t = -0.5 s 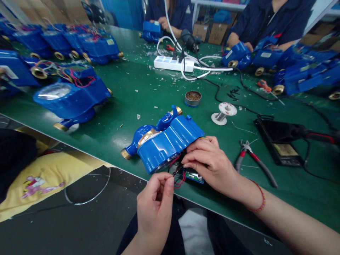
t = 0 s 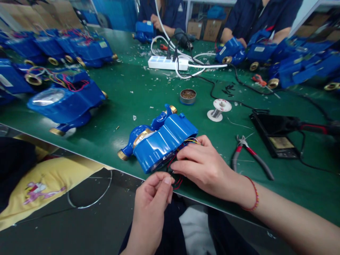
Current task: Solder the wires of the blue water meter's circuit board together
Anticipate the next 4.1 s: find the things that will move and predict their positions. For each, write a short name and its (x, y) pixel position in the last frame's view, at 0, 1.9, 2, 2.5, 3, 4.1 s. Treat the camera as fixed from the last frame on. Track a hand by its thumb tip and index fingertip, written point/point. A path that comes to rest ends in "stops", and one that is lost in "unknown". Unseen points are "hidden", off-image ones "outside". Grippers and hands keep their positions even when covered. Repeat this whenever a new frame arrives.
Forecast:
red and gray wire cutters: (245, 151) (232, 206) (209, 206) (194, 199) (194, 195) (196, 193)
right hand: (177, 169)/(175, 170) (246, 250)/(213, 194) (224, 251)/(194, 206) (197, 220)/(186, 210) (196, 209)/(189, 208) (197, 205)/(191, 213)

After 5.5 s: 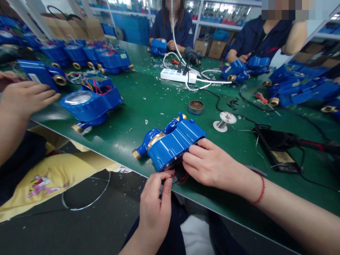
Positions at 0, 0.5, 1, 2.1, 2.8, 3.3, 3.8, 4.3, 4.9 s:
left hand: (167, 179)/(170, 177) (169, 182)/(175, 181) (158, 167)/(161, 169) (167, 176)/(167, 179) (168, 171)/(170, 169) (168, 172)/(170, 171) (168, 175)/(170, 174) (170, 178)/(171, 179) (170, 181)/(172, 172)
right hand: (185, 165)/(192, 168) (188, 168)/(194, 169) (201, 155)/(200, 165) (187, 164)/(189, 169) (196, 157)/(196, 159) (192, 162)/(189, 164) (188, 164)/(185, 168) (188, 163)/(193, 172) (192, 161)/(189, 162)

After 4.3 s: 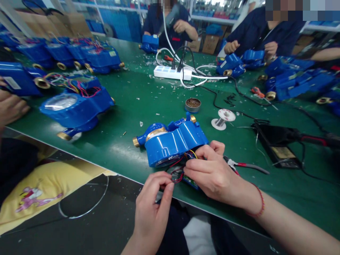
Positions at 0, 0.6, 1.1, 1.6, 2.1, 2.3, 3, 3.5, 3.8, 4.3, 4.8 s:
blue water meter with wired circuit board: (173, 144) (174, 143) (174, 143) (173, 143) (171, 143) (170, 143) (166, 145) (172, 143) (173, 143) stops
left hand: (169, 184)/(171, 186) (170, 187)/(171, 179) (174, 203)/(181, 199) (177, 200)/(184, 198) (169, 197)/(173, 189) (168, 196)/(174, 190) unknown
right hand: (188, 168)/(193, 177) (192, 166)/(188, 166) (192, 198)/(186, 186) (191, 192)/(191, 196) (199, 170)/(191, 170) (195, 172)/(185, 171) (179, 177)/(184, 179) (192, 172)/(182, 165) (211, 173)/(201, 167) (214, 178)/(207, 174) (215, 184)/(208, 180)

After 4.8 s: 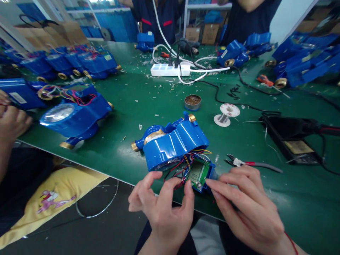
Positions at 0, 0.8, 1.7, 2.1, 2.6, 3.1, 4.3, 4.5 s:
left hand: (183, 180)/(175, 181) (179, 178)/(177, 179) (182, 178)/(174, 177) (177, 183)/(175, 184) (166, 196)/(166, 194) (130, 220)/(128, 215) (179, 178)/(178, 175) (177, 185)/(176, 179)
right hand: (219, 189)/(210, 185) (195, 177)/(185, 172) (189, 171)/(186, 175) (189, 172)/(185, 175) (187, 173)/(184, 174) (217, 199)/(209, 197) (190, 170)/(188, 174) (194, 169)/(192, 172)

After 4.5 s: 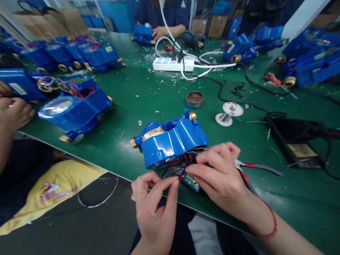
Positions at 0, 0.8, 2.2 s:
left hand: (174, 183)/(174, 177) (177, 178)/(175, 175) (176, 176)/(177, 176)

